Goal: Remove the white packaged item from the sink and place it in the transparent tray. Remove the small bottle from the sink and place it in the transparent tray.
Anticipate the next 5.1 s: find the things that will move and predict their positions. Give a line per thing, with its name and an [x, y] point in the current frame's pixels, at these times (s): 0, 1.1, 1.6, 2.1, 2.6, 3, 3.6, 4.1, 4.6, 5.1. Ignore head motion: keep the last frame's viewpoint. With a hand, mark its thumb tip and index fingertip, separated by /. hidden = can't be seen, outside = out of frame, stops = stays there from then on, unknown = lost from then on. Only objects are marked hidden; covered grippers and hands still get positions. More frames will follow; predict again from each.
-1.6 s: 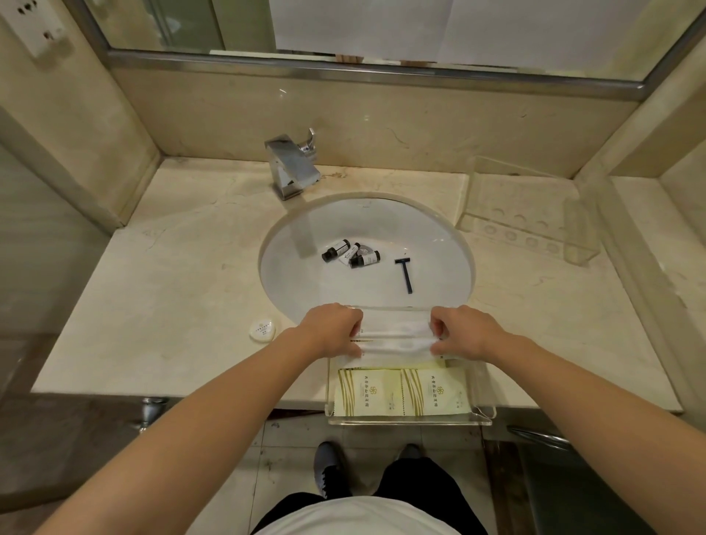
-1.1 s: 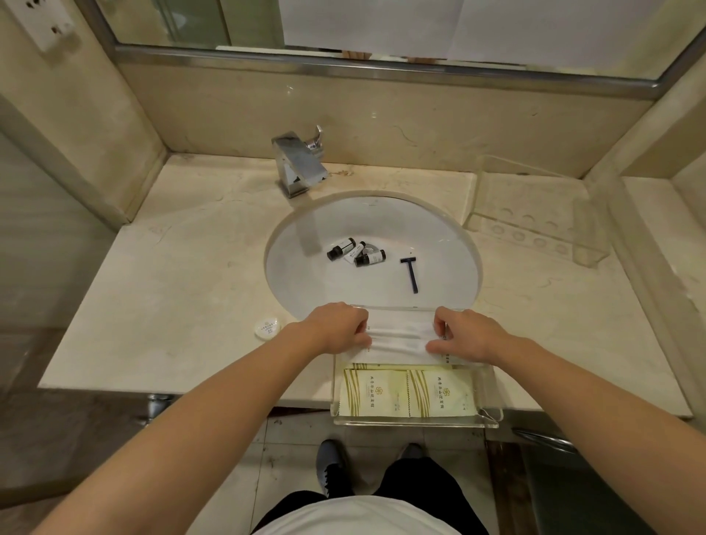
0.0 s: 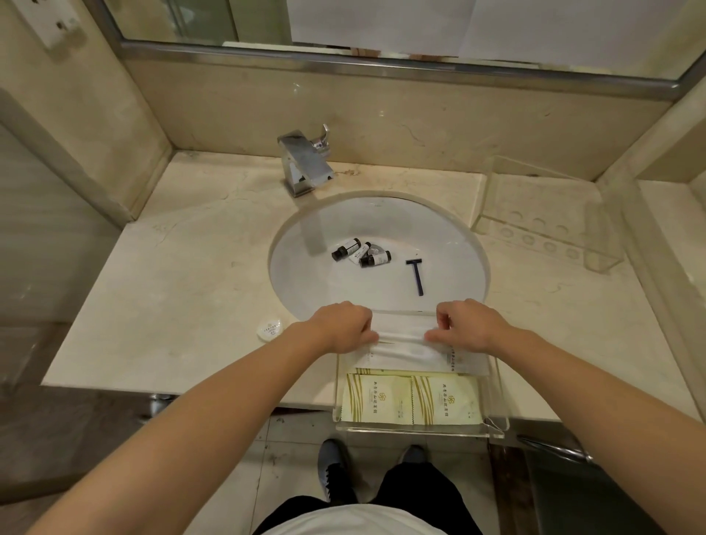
small dark bottle with white label: [346, 249] [348, 246] [353, 251] [359, 254] [367, 249] [366, 279] [363, 314] [367, 336] [368, 369] [368, 399]
small dark bottle with white label: [376, 259] [368, 257] [371, 269] [391, 265] [397, 257] [409, 282] [417, 314] [417, 343] [415, 372] [412, 404]
left hand: [376, 332]/[358, 334] [339, 256]/[334, 248] [342, 263]/[335, 255] [356, 248]/[352, 247] [364, 230]/[383, 239] [370, 257]/[378, 275] [380, 296]/[388, 307] [362, 349]/[380, 330] [369, 383]/[368, 362] [366, 418]/[368, 382]
right hand: [427, 334]/[445, 331] [379, 265]/[370, 248] [382, 279]/[381, 263] [380, 273]/[382, 272] [390, 256]/[389, 255] [408, 269]/[410, 277] [415, 300]/[421, 318] [418, 336]/[409, 342] [407, 382]/[413, 373] [410, 414]/[411, 398]

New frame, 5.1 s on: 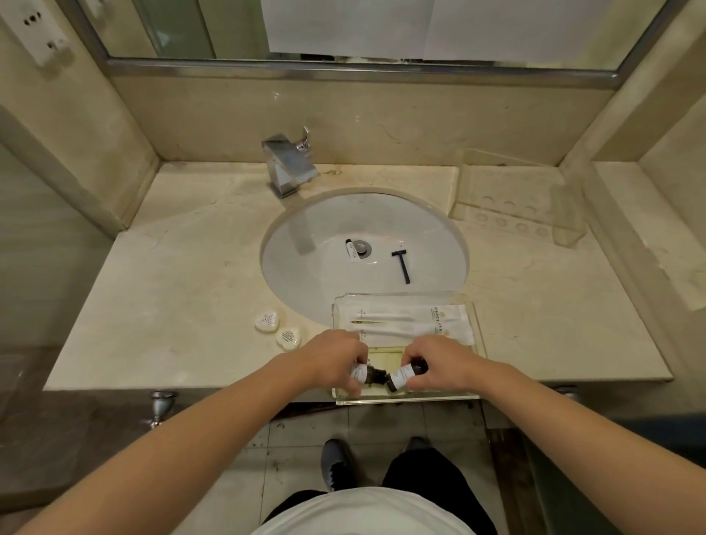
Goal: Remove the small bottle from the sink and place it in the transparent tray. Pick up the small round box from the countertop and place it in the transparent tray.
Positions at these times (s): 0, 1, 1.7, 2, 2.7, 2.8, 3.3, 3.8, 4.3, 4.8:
small dark bottle with white label: [364, 374] [363, 387] stops
small dark bottle with white label: [405, 375] [414, 385] [414, 385] [414, 385] [408, 386] [408, 385] [409, 386] [415, 386] stops
small round white box: [288, 338] [288, 338] [288, 338] [288, 338] [288, 338] [288, 338] [288, 338] [288, 338] [288, 338] [294, 320]
left hand: [363, 391]/[363, 360] [363, 397]/[356, 372] [359, 343]/[361, 337] [337, 323]/[338, 319] [351, 376]/[345, 369] [350, 376]/[345, 370] [350, 375]/[343, 371] [289, 311]/[291, 309] [264, 321]/[249, 314] [268, 321]/[256, 318]
right hand: [404, 383]/[403, 370] [418, 354]/[415, 335] [417, 342]/[416, 334] [404, 336]/[403, 335] [399, 391]/[401, 374] [398, 391]/[402, 374] [393, 383]/[399, 374] [394, 332]/[403, 342] [308, 321]/[304, 311] [280, 339]/[278, 322]

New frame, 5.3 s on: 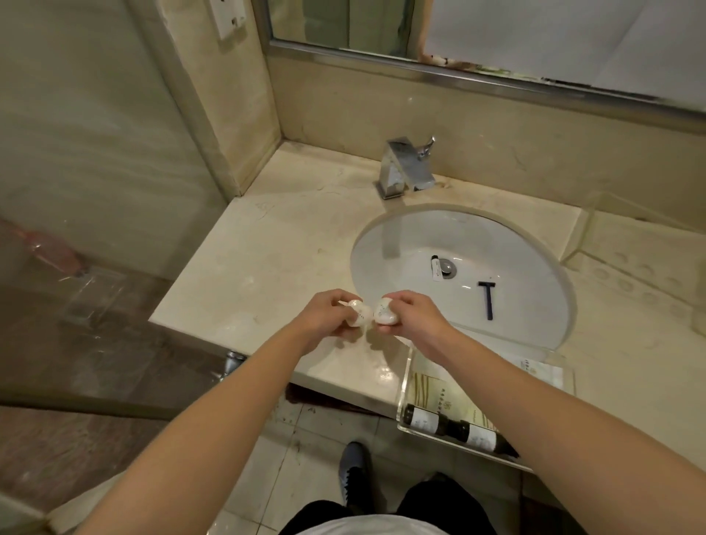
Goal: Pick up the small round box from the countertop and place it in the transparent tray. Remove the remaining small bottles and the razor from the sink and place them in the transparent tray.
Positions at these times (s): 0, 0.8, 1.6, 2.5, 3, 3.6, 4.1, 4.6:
small round white box: [356, 312] [457, 372] [427, 394] stops
small round white box: [385, 312] [488, 372] [455, 400] stops
left hand: [351, 319]/[362, 306] [453, 372]/[461, 362] [431, 384]/[437, 373] [435, 381]/[436, 370] [427, 358]/[431, 349] [424, 338]/[425, 330] [425, 325]/[423, 329] [434, 292]/[431, 288]
right hand: [390, 306]/[382, 302] [488, 370]/[483, 359] [458, 398]/[458, 386] [466, 379]/[464, 373] [485, 370]/[478, 361] [489, 356]/[480, 345] [491, 341]/[482, 343] [503, 308]/[494, 314]

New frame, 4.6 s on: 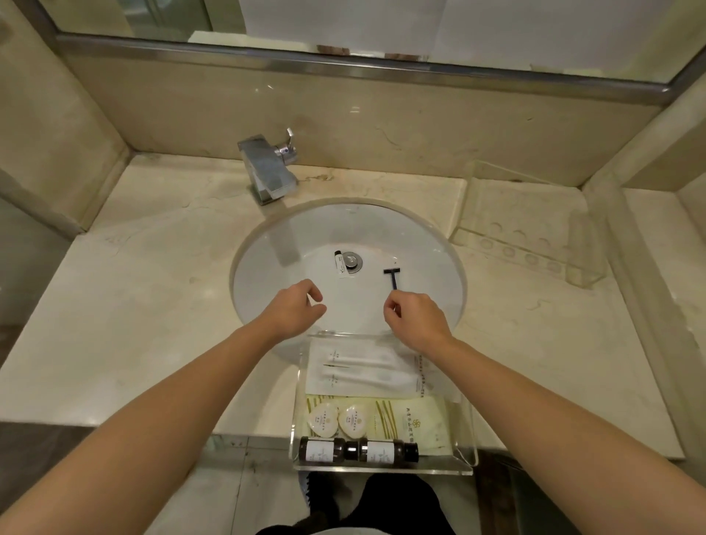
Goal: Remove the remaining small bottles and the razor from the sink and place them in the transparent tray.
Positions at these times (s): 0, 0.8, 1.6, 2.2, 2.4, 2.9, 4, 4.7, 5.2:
small white tube with black cap: [340, 263] [340, 262] [350, 273] [360, 285] [369, 297] [394, 365] [410, 420] [424, 421] [425, 421]
dark blue razor: [394, 280] [389, 277] [391, 283] [391, 296] [393, 308] [413, 386] [416, 433] [422, 438] [425, 436]
left hand: [321, 304]/[319, 300] [343, 273]/[342, 258] [331, 292]/[332, 272] [345, 298]/[362, 292] [355, 313]/[368, 307] [369, 362]/[379, 360] [386, 408]/[390, 411] [400, 406]/[394, 411] [350, 338]/[345, 336]
right hand: [393, 307]/[387, 314] [388, 292]/[385, 292] [393, 283]/[387, 285] [398, 303]/[388, 293] [396, 315]/[389, 306] [417, 406]/[430, 398] [431, 438]/[443, 398] [431, 439]/[445, 399] [464, 376]/[468, 382]

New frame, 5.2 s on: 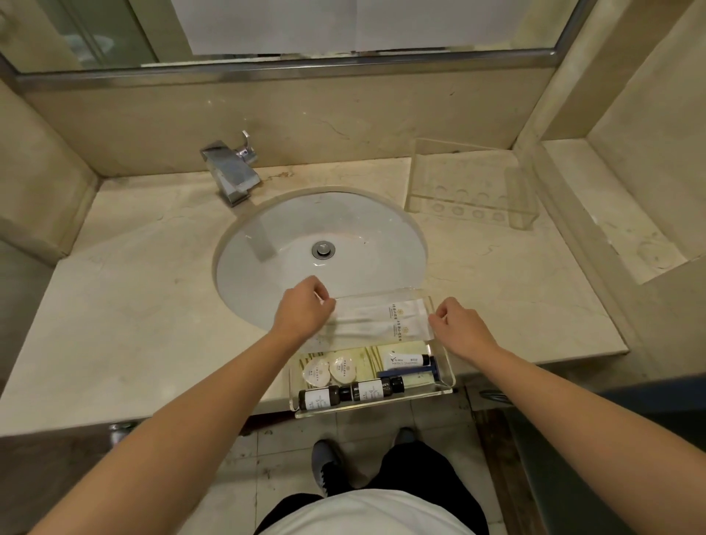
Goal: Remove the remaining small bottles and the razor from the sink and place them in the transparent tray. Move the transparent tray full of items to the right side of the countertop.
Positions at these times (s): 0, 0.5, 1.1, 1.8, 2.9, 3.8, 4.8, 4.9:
transparent tray: [367, 352] [367, 351] [401, 308] [464, 260] [467, 223] [475, 188] [489, 165] [489, 165]
clear acrylic holder with round holes: [470, 185] [470, 185] [470, 185] [470, 185] [470, 185] [473, 180] [485, 162] [486, 161]
left hand: [330, 298]/[324, 297] [285, 324]/[292, 332] [323, 270]/[330, 280] [444, 223]/[415, 217] [413, 204]/[413, 224] [434, 169]/[421, 186] [464, 156]/[459, 178] [464, 154]/[460, 176]
right hand: [434, 314]/[438, 319] [437, 323]/[437, 335] [477, 302]/[470, 303] [540, 268]/[527, 273] [539, 234]/[533, 260] [530, 215]/[524, 220] [500, 184]/[506, 192] [498, 185]/[504, 193]

